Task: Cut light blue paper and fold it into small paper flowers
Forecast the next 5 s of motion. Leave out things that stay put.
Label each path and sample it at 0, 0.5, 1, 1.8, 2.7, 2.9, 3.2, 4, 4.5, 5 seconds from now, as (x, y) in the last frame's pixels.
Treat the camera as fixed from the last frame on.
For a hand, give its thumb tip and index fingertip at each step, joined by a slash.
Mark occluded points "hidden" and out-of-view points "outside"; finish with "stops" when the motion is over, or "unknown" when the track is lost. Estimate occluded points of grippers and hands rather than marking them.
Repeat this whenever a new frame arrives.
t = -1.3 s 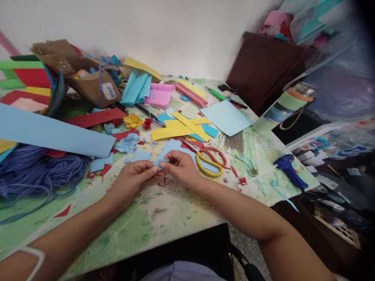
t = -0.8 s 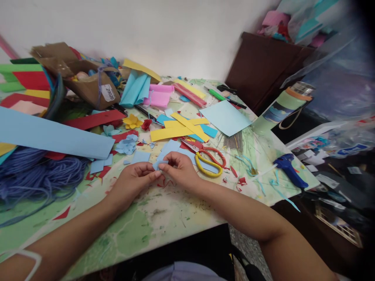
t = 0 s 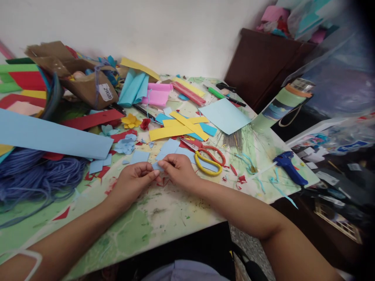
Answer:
left hand: (163, 172)/(160, 178) (158, 169)/(157, 175) (156, 165)/(154, 171) (157, 167)/(158, 174) (159, 166)/(161, 169) (162, 169)/(162, 169) (160, 168)/(160, 170) (158, 165)/(160, 175) (154, 163)/(154, 167) (156, 166)/(154, 170)
right hand: (159, 162)/(163, 171) (158, 162)/(172, 173) (158, 167)/(157, 157) (159, 167)/(154, 168) (157, 164)/(159, 164) (158, 164)/(160, 165) (158, 164)/(160, 159) (162, 159)/(161, 155) (165, 156)/(165, 157) (161, 166)/(154, 170)

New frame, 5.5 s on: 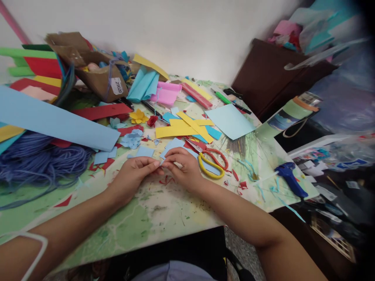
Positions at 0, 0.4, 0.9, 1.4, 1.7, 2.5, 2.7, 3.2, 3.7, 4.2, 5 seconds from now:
small light blue paper flower piece: (161, 163) (164, 164) (166, 161) (163, 164) (164, 164) (164, 163) (163, 163) (164, 161) (161, 159) (148, 143) (144, 140)
scissors with yellow and red handles: (205, 157) (205, 157) (205, 157) (205, 157) (205, 157) (205, 157) (205, 157) (205, 157) (205, 157) (203, 152) (175, 167)
left hand: (163, 163)/(162, 168) (164, 167)/(165, 165) (164, 166)/(162, 166) (162, 167)/(161, 165) (163, 168)/(161, 167) (163, 164)/(162, 168) (163, 165)/(162, 173) (161, 165)/(158, 177) (162, 160)/(160, 160) (148, 146)/(145, 145) (146, 144)/(142, 144)
right hand: (163, 164)/(161, 165) (166, 160)/(166, 164) (163, 165)/(165, 158) (163, 163)/(165, 157) (164, 163)/(167, 159) (164, 163)/(168, 169) (164, 162)/(172, 171) (167, 161)/(172, 169) (163, 160)/(163, 167) (216, 166)/(211, 154) (173, 174)/(177, 162)

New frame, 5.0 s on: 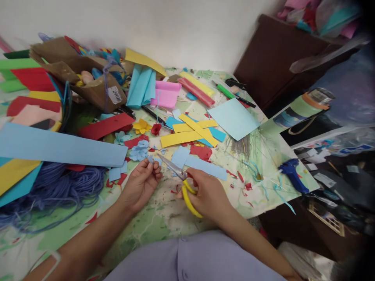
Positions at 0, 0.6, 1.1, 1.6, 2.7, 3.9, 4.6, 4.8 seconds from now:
small light blue paper flower piece: (154, 159) (151, 165) (151, 163) (152, 163) (158, 174) (150, 163) stops
scissors with yellow and red handles: (185, 180) (176, 181) (175, 181) (176, 182) (182, 189) (179, 182) stops
left hand: (156, 163)/(152, 163) (159, 168)/(157, 165) (159, 168)/(158, 166) (159, 168)/(159, 165) (158, 178)/(156, 176) (158, 169)/(155, 165) stops
right hand: (184, 189)/(186, 175) (173, 192)/(176, 178) (169, 194)/(174, 179) (174, 193)/(176, 182) (176, 201)/(183, 193) (172, 193)/(178, 178) stops

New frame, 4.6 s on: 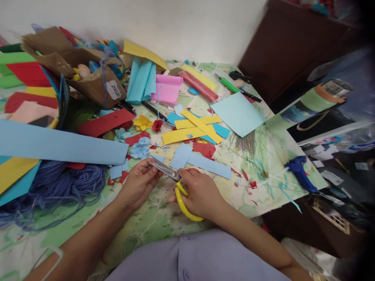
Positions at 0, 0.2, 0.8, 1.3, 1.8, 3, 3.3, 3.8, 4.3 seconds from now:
small light blue paper flower piece: (151, 161) (151, 161) (152, 161) (155, 164) (159, 168) (159, 163) (152, 159) stops
scissors with yellow and red handles: (179, 180) (179, 180) (178, 180) (183, 182) (186, 184) (191, 179) (182, 181) (180, 179) (179, 179)
left hand: (160, 167)/(156, 163) (160, 167)/(156, 164) (160, 166)/(157, 164) (161, 169)/(158, 167) (162, 173)/(159, 169) (159, 165)/(158, 160) (153, 160)/(150, 157) (154, 163)/(152, 158) (156, 164)/(154, 160)
right hand: (175, 192)/(178, 178) (173, 193)/(178, 178) (175, 193)/(177, 179) (177, 195)/(181, 182) (182, 198)/(185, 183) (186, 188)/(188, 178) (180, 192)/(181, 175) (179, 189)/(179, 171) (179, 189)/(179, 171)

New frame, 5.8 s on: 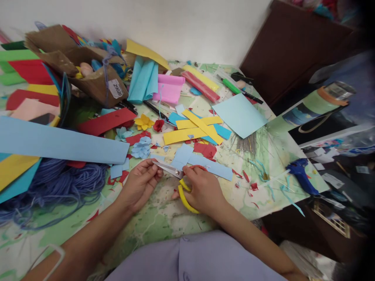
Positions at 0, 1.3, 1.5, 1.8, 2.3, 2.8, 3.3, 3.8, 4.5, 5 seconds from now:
small light blue paper flower piece: (157, 163) (160, 163) (158, 164) (162, 166) (169, 174) (171, 175) (172, 175) (171, 179) (174, 177) (174, 181)
scissors with yellow and red handles: (183, 177) (189, 175) (208, 164) (209, 162) (213, 163) stops
left hand: (161, 166)/(157, 162) (161, 166)/(158, 163) (160, 163)/(159, 161) (165, 166)/(163, 166) (170, 173)/(170, 177) (173, 173)/(172, 180) (174, 174)/(173, 181) (176, 182)/(171, 178) (175, 180)/(172, 181) (177, 187)/(177, 179)
right hand: (181, 188)/(183, 174) (185, 182)/(190, 175) (206, 170)/(210, 160) (198, 169)/(205, 159) (168, 179)/(166, 173) (175, 176)/(167, 175) (172, 175)/(171, 172) (173, 175)/(174, 178) (175, 171)/(178, 170) (173, 171)/(180, 169)

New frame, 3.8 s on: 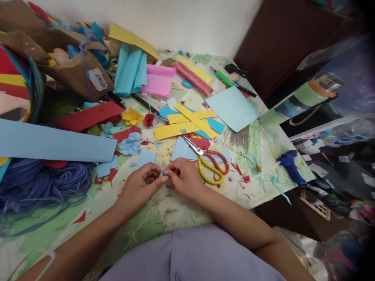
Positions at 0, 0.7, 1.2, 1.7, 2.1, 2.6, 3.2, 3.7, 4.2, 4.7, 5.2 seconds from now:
small light blue paper flower piece: (162, 176) (165, 174) (166, 177) (161, 174) (164, 173) (151, 164) (160, 170) (157, 168) (150, 161) (142, 154) (134, 146)
left hand: (167, 178)/(162, 175) (166, 176)/(164, 177) (169, 183)/(169, 175) (162, 175)/(162, 185) (164, 175)/(164, 181) (152, 164)/(151, 168) (158, 168)/(157, 173) (152, 165)/(154, 169) unknown
right hand: (165, 171)/(166, 174) (167, 166)/(170, 166) (164, 168)/(172, 164) (158, 175)/(160, 167) (166, 165)/(169, 170) (164, 155)/(170, 165) (131, 150)/(133, 135) (131, 148)/(131, 141) (147, 160)/(149, 152) (158, 155)/(162, 150) (153, 175)/(149, 168)

